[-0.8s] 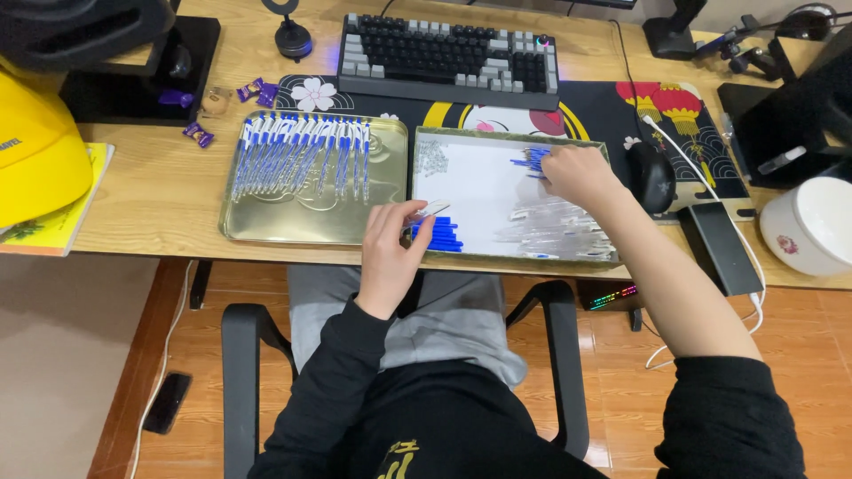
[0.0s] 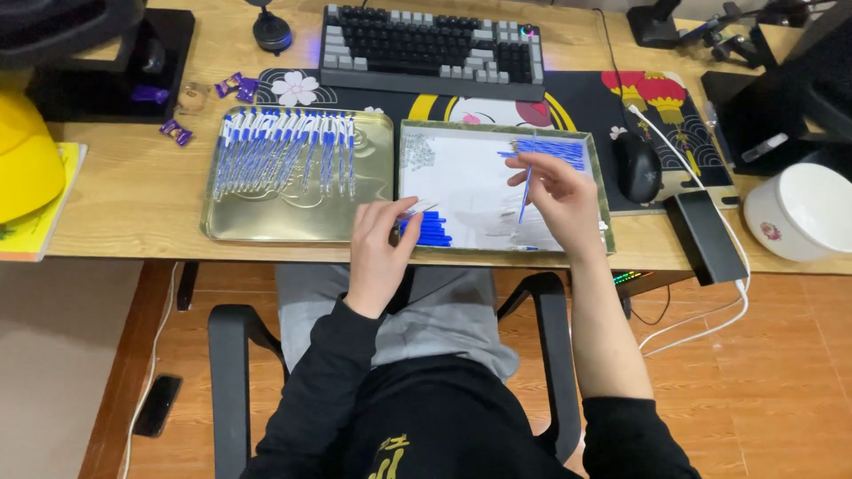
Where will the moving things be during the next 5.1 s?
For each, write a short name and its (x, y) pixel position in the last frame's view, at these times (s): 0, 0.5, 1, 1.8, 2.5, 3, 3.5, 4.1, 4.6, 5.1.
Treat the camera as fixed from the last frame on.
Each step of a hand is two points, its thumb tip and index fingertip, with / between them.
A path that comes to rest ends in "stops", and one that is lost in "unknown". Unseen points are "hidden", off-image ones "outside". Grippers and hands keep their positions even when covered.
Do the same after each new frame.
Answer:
clear pen barrel with white clip: (417, 216) (411, 214) (410, 216) (394, 216) (394, 216) (404, 213) stops
thin blue ink refill: (526, 193) (507, 163) (477, 184) (393, 218) (389, 220) (397, 220) (398, 221) (396, 221) hidden hidden
blue pen plunger: hidden hidden hidden hidden hidden (448, 187) (473, 166) (477, 175) (472, 180) (454, 192)
left hand: (419, 217)/(415, 202) (422, 220)/(408, 199) (425, 221)/(402, 189) (406, 217)/(383, 187) (406, 219)/(387, 192) (414, 218)/(402, 199) (415, 217)/(403, 199) (412, 216)/(402, 200) (415, 217)/(408, 206) (415, 217)/(410, 207)
right hand: (531, 179)/(519, 157) (511, 162)/(502, 154) (473, 184)/(476, 171) (423, 208)/(420, 203) (431, 206)/(425, 201) (437, 196)/(431, 188) (475, 166)/(484, 140) (487, 165)/(470, 151) (462, 176)/(450, 176) (441, 194)/(446, 187)

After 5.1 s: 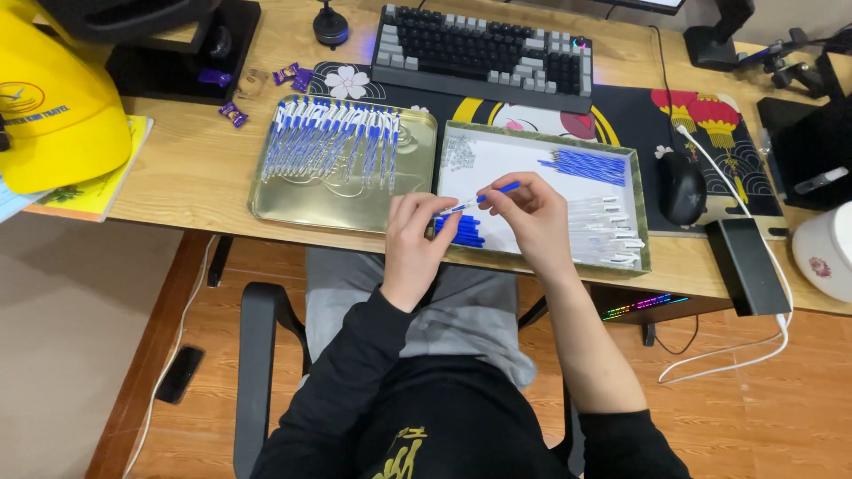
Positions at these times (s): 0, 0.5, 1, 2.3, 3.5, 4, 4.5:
clear pen barrel with white clip: (449, 212) (454, 209) (408, 198) (427, 225) (425, 231) (424, 243) (429, 228)
thin blue ink refill: hidden hidden hidden (433, 232) (432, 239) (429, 254) (427, 244)
blue pen plunger: (499, 192) (492, 194) (411, 167) (405, 197) (388, 194) (401, 190) (436, 183)
black computer mouse: (680, 188) (680, 188) (680, 188) (671, 170) (683, 167) (683, 160) (736, 153)
left hand: (457, 213)/(455, 202) (460, 210)/(459, 201) (416, 209)/(395, 172) (419, 213)/(377, 168) (406, 212)/(385, 185) (413, 217)/(397, 182) (434, 214)/(432, 196)
right hand: (486, 193)/(491, 187) (475, 197)/(472, 194) (668, 135)/(682, 129) (653, 172)/(667, 157) (655, 173)/(678, 154) (651, 170)/(673, 148) (679, 150)/(682, 142)

